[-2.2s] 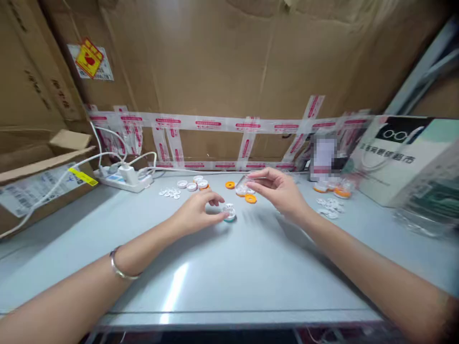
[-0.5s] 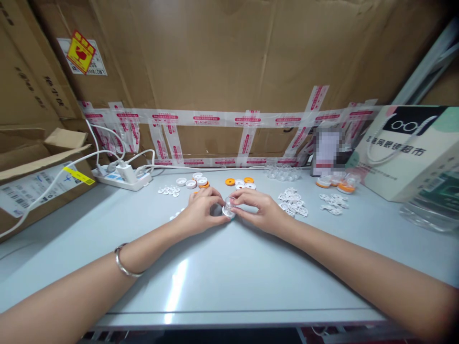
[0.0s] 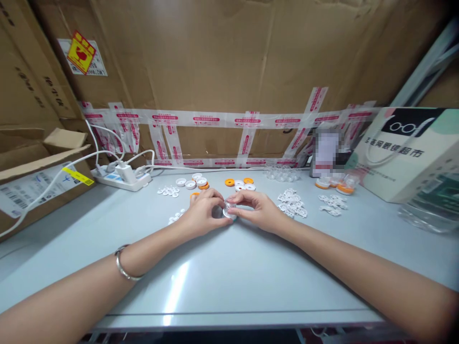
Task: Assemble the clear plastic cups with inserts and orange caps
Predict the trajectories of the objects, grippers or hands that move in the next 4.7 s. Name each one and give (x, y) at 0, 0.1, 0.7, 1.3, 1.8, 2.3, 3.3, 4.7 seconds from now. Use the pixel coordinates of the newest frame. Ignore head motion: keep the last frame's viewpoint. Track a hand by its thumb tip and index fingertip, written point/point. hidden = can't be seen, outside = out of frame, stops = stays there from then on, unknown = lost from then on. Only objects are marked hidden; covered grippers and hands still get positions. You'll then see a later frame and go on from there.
clear plastic cup: (228, 205) (227, 206) (229, 205) (226, 191) (228, 191) (231, 188) (229, 186) (310, 166)
teal cap with white insert: (229, 213) (228, 213) (229, 213) (228, 198) (231, 199) (234, 201) (232, 197) (308, 174)
left hand: (232, 220)/(226, 213) (232, 220)/(228, 214) (233, 218)/(229, 212) (230, 204)/(228, 196) (234, 203)/(232, 199) (235, 200)/(235, 196) (234, 196)/(231, 196) (226, 198)/(229, 190)
right hand: (229, 214)/(232, 208) (229, 213)/(230, 209) (231, 210)/(233, 207) (234, 202)/(233, 196) (234, 202)/(231, 202) (240, 200)/(233, 197) (236, 201)/(237, 195) (303, 171)/(311, 166)

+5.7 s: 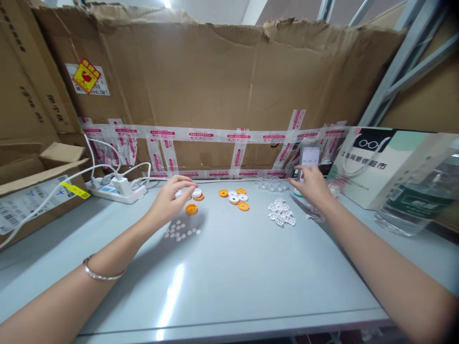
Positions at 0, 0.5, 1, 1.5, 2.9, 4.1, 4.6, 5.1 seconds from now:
orange cap: (243, 206) (243, 206) (246, 206) (246, 206) (245, 206) (243, 221) (241, 224) (238, 223)
left hand: (195, 188)/(199, 189) (195, 211)/(193, 208) (172, 197)/(171, 197) (172, 205)/(174, 208) (235, 235)/(243, 229) (229, 232)/(231, 225) (227, 233)/(231, 233) (227, 234)/(231, 232)
right hand: (292, 179)/(295, 170) (260, 189)/(256, 184) (244, 211)/(241, 210) (245, 210)/(241, 211) (244, 210)/(243, 204) (244, 234)/(239, 222) (240, 240)/(238, 226) (235, 236)/(237, 226)

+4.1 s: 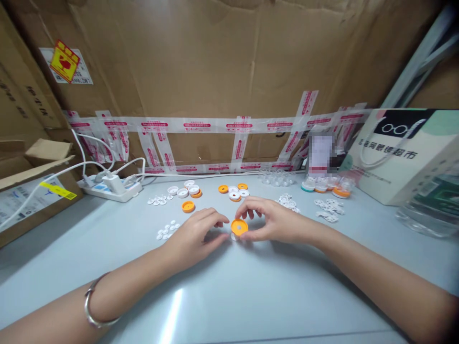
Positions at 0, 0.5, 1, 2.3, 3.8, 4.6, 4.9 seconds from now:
orange cap: (240, 227) (237, 232) (235, 230) (231, 224) (230, 225) (229, 220) (229, 221)
white plastic stem piece: (234, 237) (236, 232) (235, 229) (231, 224) hidden hidden hidden
left hand: (225, 235)/(229, 227) (223, 237)/(228, 236) (224, 237)/(229, 235) (140, 220)/(141, 221) (227, 222)/(228, 225) (220, 224)/(231, 221) (220, 224)/(233, 221)
right hand: (242, 239)/(238, 224) (238, 245)/(237, 228) (234, 239)/(236, 227) (231, 230)/(233, 222) (226, 231)/(227, 222) (230, 226)/(230, 217) (230, 225)/(230, 221)

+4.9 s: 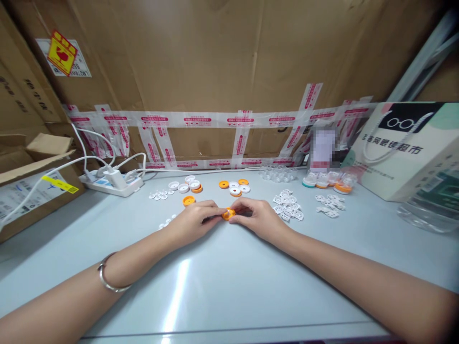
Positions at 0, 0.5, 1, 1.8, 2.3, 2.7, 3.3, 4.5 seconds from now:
left hand: (220, 218)/(233, 215) (220, 218)/(231, 216) (219, 217)/(231, 214) (217, 226)/(231, 216) (218, 223)/(234, 208) (217, 224)/(232, 213) (217, 224)/(229, 216) (177, 211)/(183, 215)

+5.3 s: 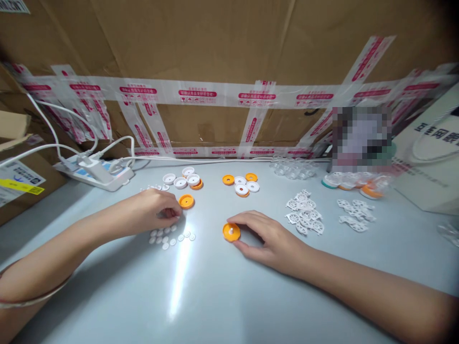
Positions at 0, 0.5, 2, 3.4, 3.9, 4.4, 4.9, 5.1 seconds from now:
small white gear: hidden hidden hidden (247, 286) (237, 225) (233, 230) stops
left hand: (175, 217)/(180, 220) (225, 236)/(229, 238) (190, 205)/(196, 207) (231, 306)/(260, 311) (224, 250)/(239, 240) (222, 253)/(240, 242) stops
right hand: (238, 240)/(227, 226) (239, 242)/(227, 227) (239, 243)/(228, 227) (257, 290)/(242, 286) (247, 230)/(238, 229) (247, 237)/(235, 237) (247, 242)/(234, 238) (249, 240)/(235, 233)

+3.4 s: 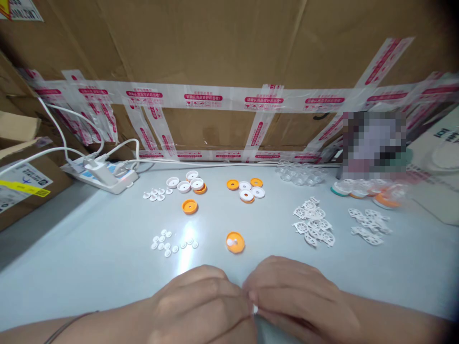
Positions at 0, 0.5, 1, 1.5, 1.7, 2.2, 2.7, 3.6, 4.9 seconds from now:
small white gear: (255, 309) (242, 235) (238, 241) stops
left hand: (237, 333)/(269, 340) (228, 262)/(244, 252) (226, 265)/(245, 254) (226, 266)/(244, 254) (225, 268)/(244, 256) (225, 266)/(244, 256) (224, 265)/(242, 254) (224, 263)/(244, 252) (193, 212)/(195, 204)
right hand: (265, 313)/(249, 309) (252, 241)/(243, 239) (253, 250)/(240, 248) (253, 254)/(239, 250) (255, 253)/(240, 244) (251, 253)/(238, 246) (251, 246)/(238, 247) (252, 243)/(238, 245) (242, 251)/(233, 240)

